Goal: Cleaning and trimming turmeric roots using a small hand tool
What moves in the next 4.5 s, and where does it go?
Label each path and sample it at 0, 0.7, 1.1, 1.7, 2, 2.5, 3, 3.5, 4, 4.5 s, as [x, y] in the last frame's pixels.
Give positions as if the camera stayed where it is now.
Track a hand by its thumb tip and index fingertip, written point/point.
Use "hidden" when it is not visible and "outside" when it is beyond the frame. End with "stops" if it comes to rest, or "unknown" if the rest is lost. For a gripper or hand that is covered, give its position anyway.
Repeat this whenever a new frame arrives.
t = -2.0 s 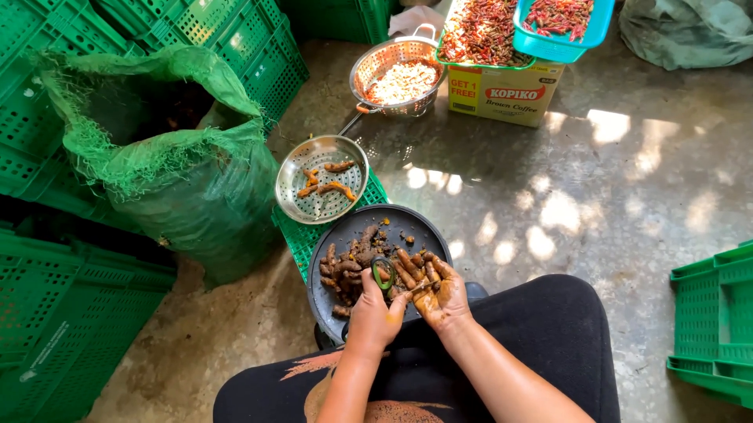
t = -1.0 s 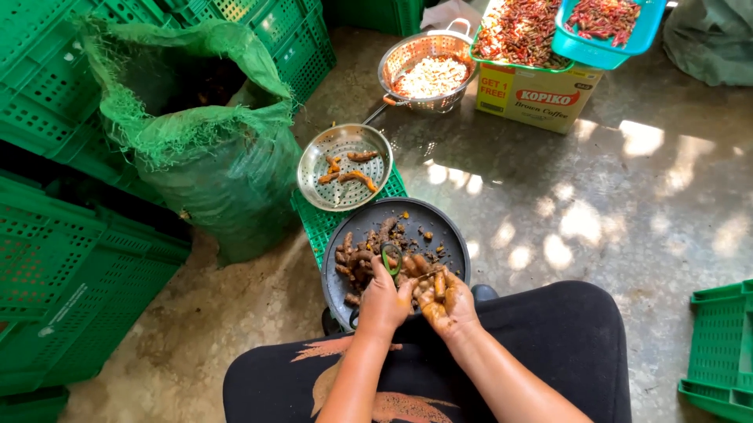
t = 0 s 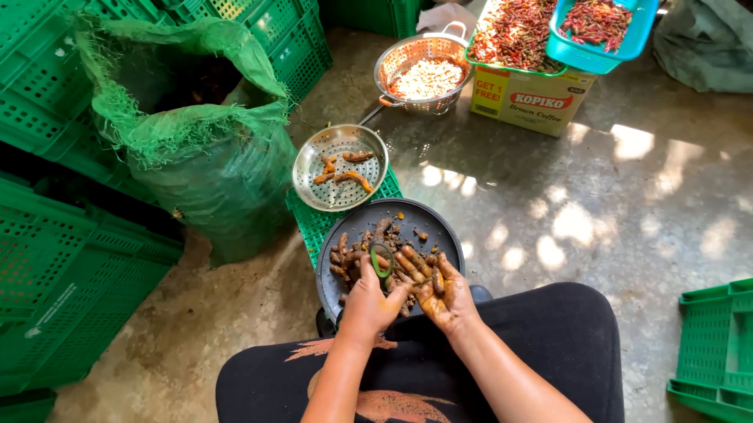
green and black handled scissors: [386, 271] [385, 265] [381, 270] [367, 261] [395, 277] [405, 280] [391, 265] [392, 277] [374, 268] [375, 263]
small turmeric root: [438, 280] [433, 282] [439, 275] [426, 273] [433, 274] [441, 279] [431, 288] [438, 279] [424, 285] [419, 282]
left hand: [405, 283]/[385, 266] [403, 279]/[382, 263] [398, 284]/[379, 265] [386, 272]/[367, 258] [408, 290]/[391, 273] [420, 293]/[400, 274] [410, 278]/[391, 262] [409, 291]/[389, 270] [394, 279]/[372, 263] [395, 275]/[373, 261]
right hand: [440, 254]/[431, 261] [436, 254]/[425, 259] [447, 249]/[426, 251] [429, 255]/[415, 250] [446, 253]/[420, 258] [470, 261]/[431, 261] [451, 262]/[420, 267] [442, 255]/[432, 259] [428, 267]/[416, 255] [417, 299]/[405, 260]

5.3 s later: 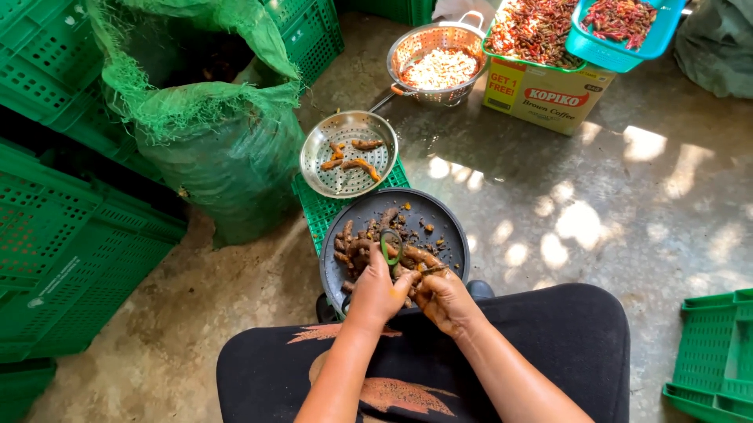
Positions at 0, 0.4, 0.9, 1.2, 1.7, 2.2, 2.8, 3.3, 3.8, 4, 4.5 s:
green and black handled scissors: [394, 258] [389, 259] [378, 262] [402, 273] [397, 274] [401, 272] [394, 266] [396, 264] [403, 268] [391, 261] [369, 265]
small turmeric root: [421, 276] [421, 278] [431, 274] [432, 275] [436, 279] [434, 279] [432, 285] [433, 287] [437, 283] [432, 283] [432, 272]
left hand: [411, 271]/[391, 254] [407, 271]/[387, 255] [401, 278]/[380, 260] [415, 288]/[397, 268] [408, 289]/[391, 269] [410, 289]/[397, 267] [401, 283]/[389, 263] [405, 282]/[392, 263] [414, 288]/[399, 267] [399, 276]/[386, 258] [390, 279]/[372, 261]
right hand: [415, 292]/[406, 253] [411, 294]/[403, 252] [431, 269]/[416, 242] [433, 269]/[425, 249] [459, 248]/[424, 249] [467, 245]/[418, 249] [467, 248]/[412, 254] [471, 253]/[415, 258] [473, 252]/[420, 254] [463, 251]/[418, 253] [434, 263]/[430, 248]

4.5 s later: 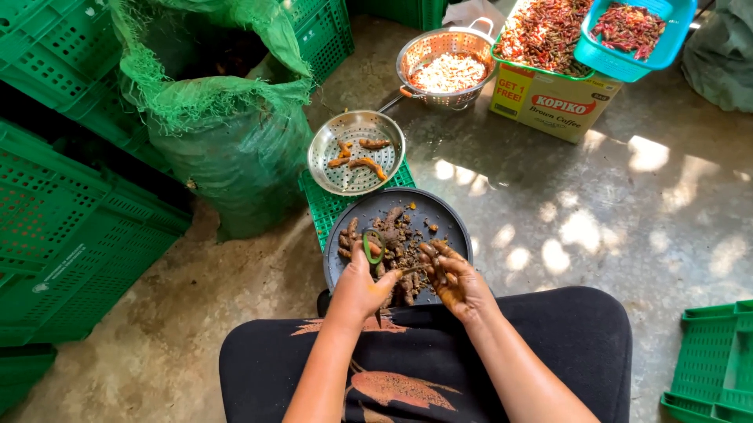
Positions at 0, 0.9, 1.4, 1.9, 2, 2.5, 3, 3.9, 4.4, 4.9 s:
green and black handled scissors: [376, 258] [414, 267] [414, 268] [410, 260] [410, 257] [411, 257] [410, 260] [423, 280] [424, 275] [330, 242]
small turmeric root: [438, 269] [447, 277] [452, 273] [451, 280] [450, 281] [449, 278] [450, 280] [452, 278] [449, 273] [420, 239]
left hand: [397, 273]/[380, 255] [424, 284]/[409, 264] [425, 283]/[409, 262] [424, 276]/[406, 257] [422, 274]/[406, 254] [421, 272]/[405, 250] [414, 270]/[403, 252] [432, 291]/[428, 287] [422, 280]/[424, 274] [360, 241]/[356, 237]
right hand: [440, 261]/[436, 245] [454, 259]/[440, 252] [495, 256]/[454, 241] [498, 257]/[451, 246] [497, 256]/[451, 246] [487, 250]/[452, 242] [477, 245]/[447, 243] [493, 248]/[450, 257] [471, 245]/[443, 253] [443, 264]/[442, 261]

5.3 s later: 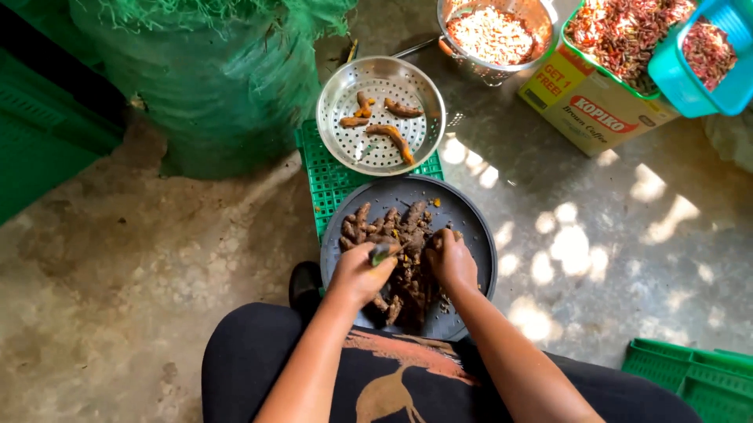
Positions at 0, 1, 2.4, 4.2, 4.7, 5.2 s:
green and black handled scissors: [381, 253] [426, 303] [433, 298] hidden hidden [399, 266]
small turmeric root: [435, 242] [441, 322] [464, 305] hidden hidden [464, 279]
left hand: [394, 265]/[393, 254] [430, 317]/[427, 308] [453, 312]/[458, 291] unknown
right hand: [428, 255]/[439, 241] [438, 319]/[435, 313] [469, 306]/[460, 296] unknown

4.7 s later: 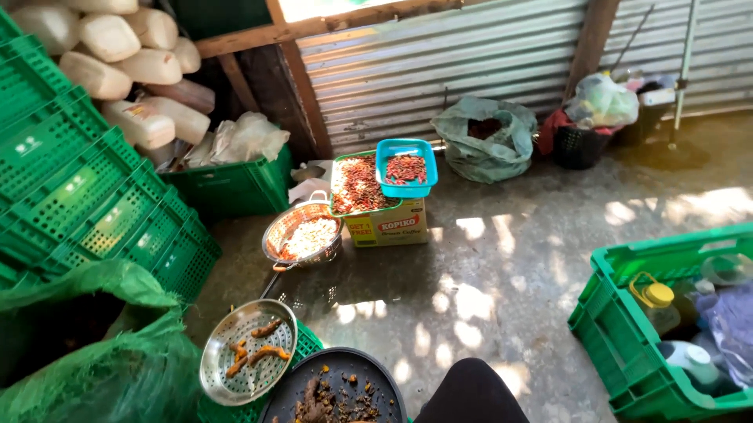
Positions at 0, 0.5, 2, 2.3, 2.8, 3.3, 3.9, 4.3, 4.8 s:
small turmeric root: hidden [336, 412] outside [338, 421] outside outside outside outside outside

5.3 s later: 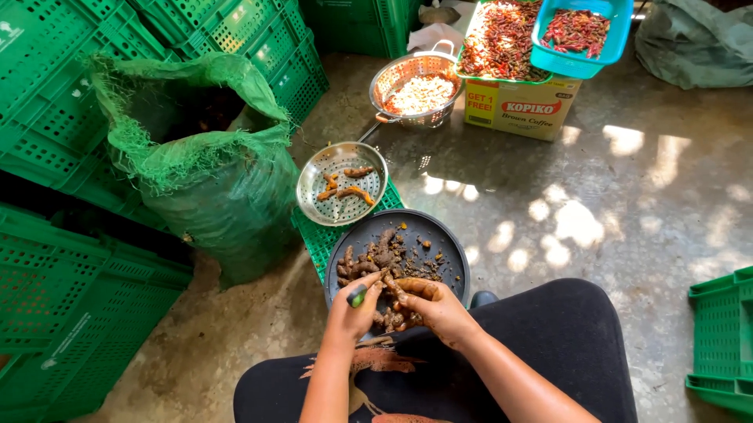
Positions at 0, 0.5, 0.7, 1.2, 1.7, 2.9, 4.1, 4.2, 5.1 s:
green and black handled scissors: [361, 293] [355, 291] [354, 298] [353, 299] [363, 301] [373, 304] [353, 292] [342, 293] [369, 307]
left hand: [379, 285]/[379, 275] [375, 287]/[377, 277] [383, 293]/[383, 275] [383, 289]/[384, 275] [383, 295]/[383, 268] [383, 292]/[386, 276] [374, 279]/[377, 265] [366, 284]/[363, 268] [393, 294]/[392, 281]
right hand: [400, 300]/[391, 288] [399, 300]/[390, 285] [394, 301]/[392, 285] [394, 302]/[393, 286] [392, 303]/[392, 287] [399, 299]/[401, 288] [405, 295]/[412, 283] [405, 295]/[413, 283] [398, 295]/[398, 287]

